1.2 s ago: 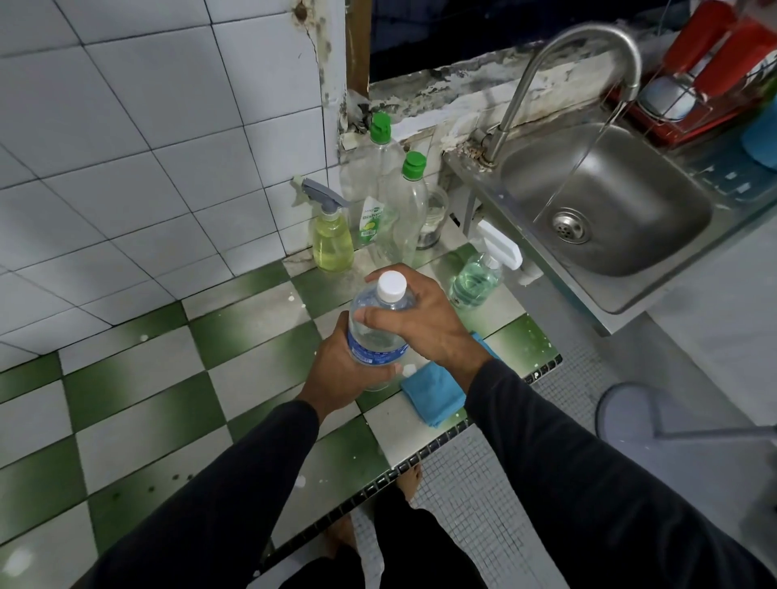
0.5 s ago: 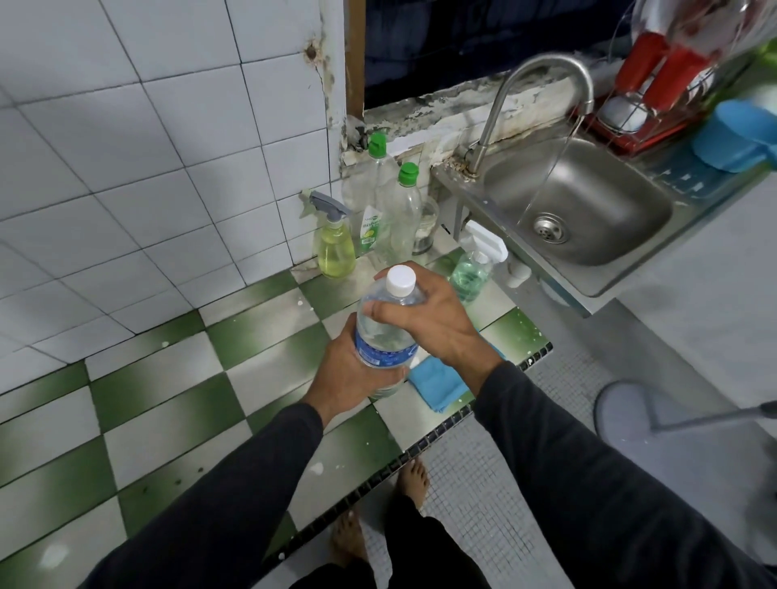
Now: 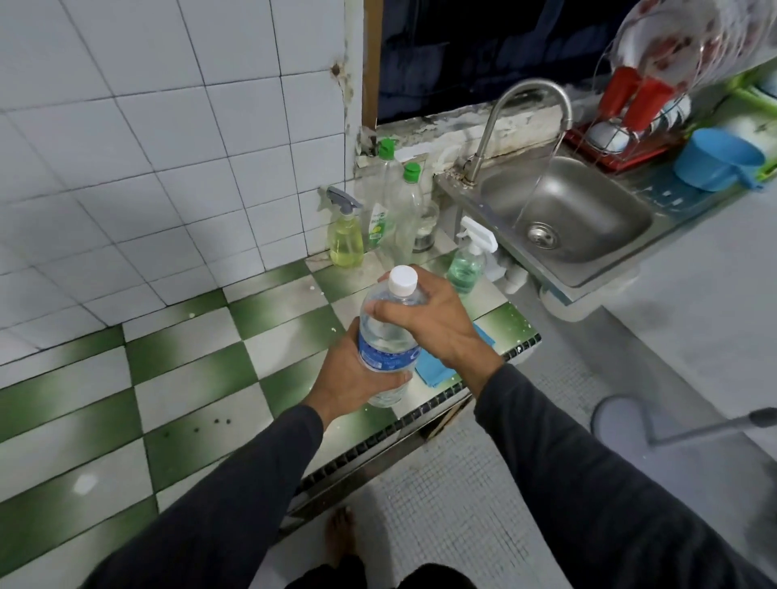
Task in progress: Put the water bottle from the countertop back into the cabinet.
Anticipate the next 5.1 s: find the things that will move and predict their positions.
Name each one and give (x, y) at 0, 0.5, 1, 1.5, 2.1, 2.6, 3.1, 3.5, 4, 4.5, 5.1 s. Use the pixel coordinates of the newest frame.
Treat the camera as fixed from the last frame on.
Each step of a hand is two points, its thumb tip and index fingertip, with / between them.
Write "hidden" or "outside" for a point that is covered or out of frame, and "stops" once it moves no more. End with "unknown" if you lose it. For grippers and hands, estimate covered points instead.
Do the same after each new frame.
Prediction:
clear water bottle with blue label and white cap: (391, 336) (384, 472) outside outside outside outside outside outside (216, 564) (215, 533) (212, 524)
left hand: (412, 374)/(390, 326) (417, 502)/(372, 428) outside outside outside outside outside outside/(224, 572) (243, 572)/(220, 544) (236, 540)/(221, 513) (233, 530)/(216, 509)
right hand: (368, 304)/(382, 290) (352, 475)/(363, 428) outside outside outside outside outside outside (192, 573)/(197, 551) (189, 541)/(198, 523) (185, 526)/(198, 505)

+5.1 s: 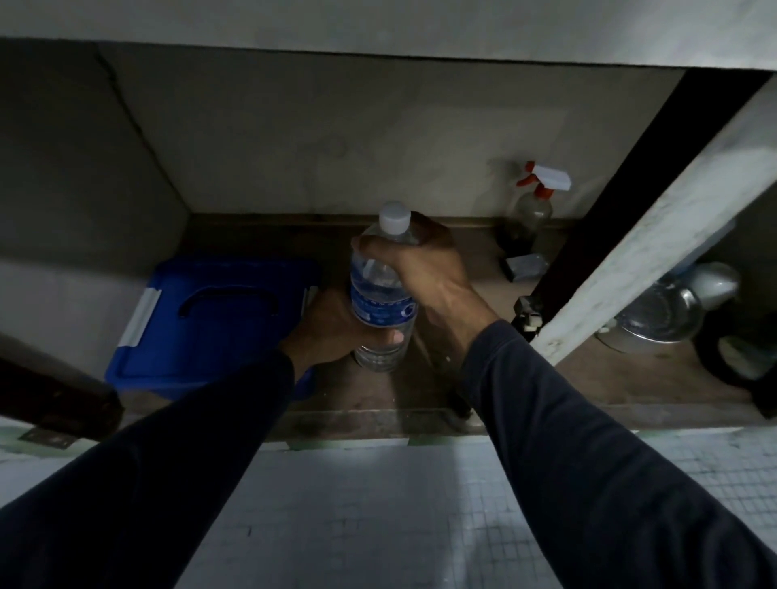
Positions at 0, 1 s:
right hand: (352, 238)/(376, 234) (354, 259)/(385, 255)

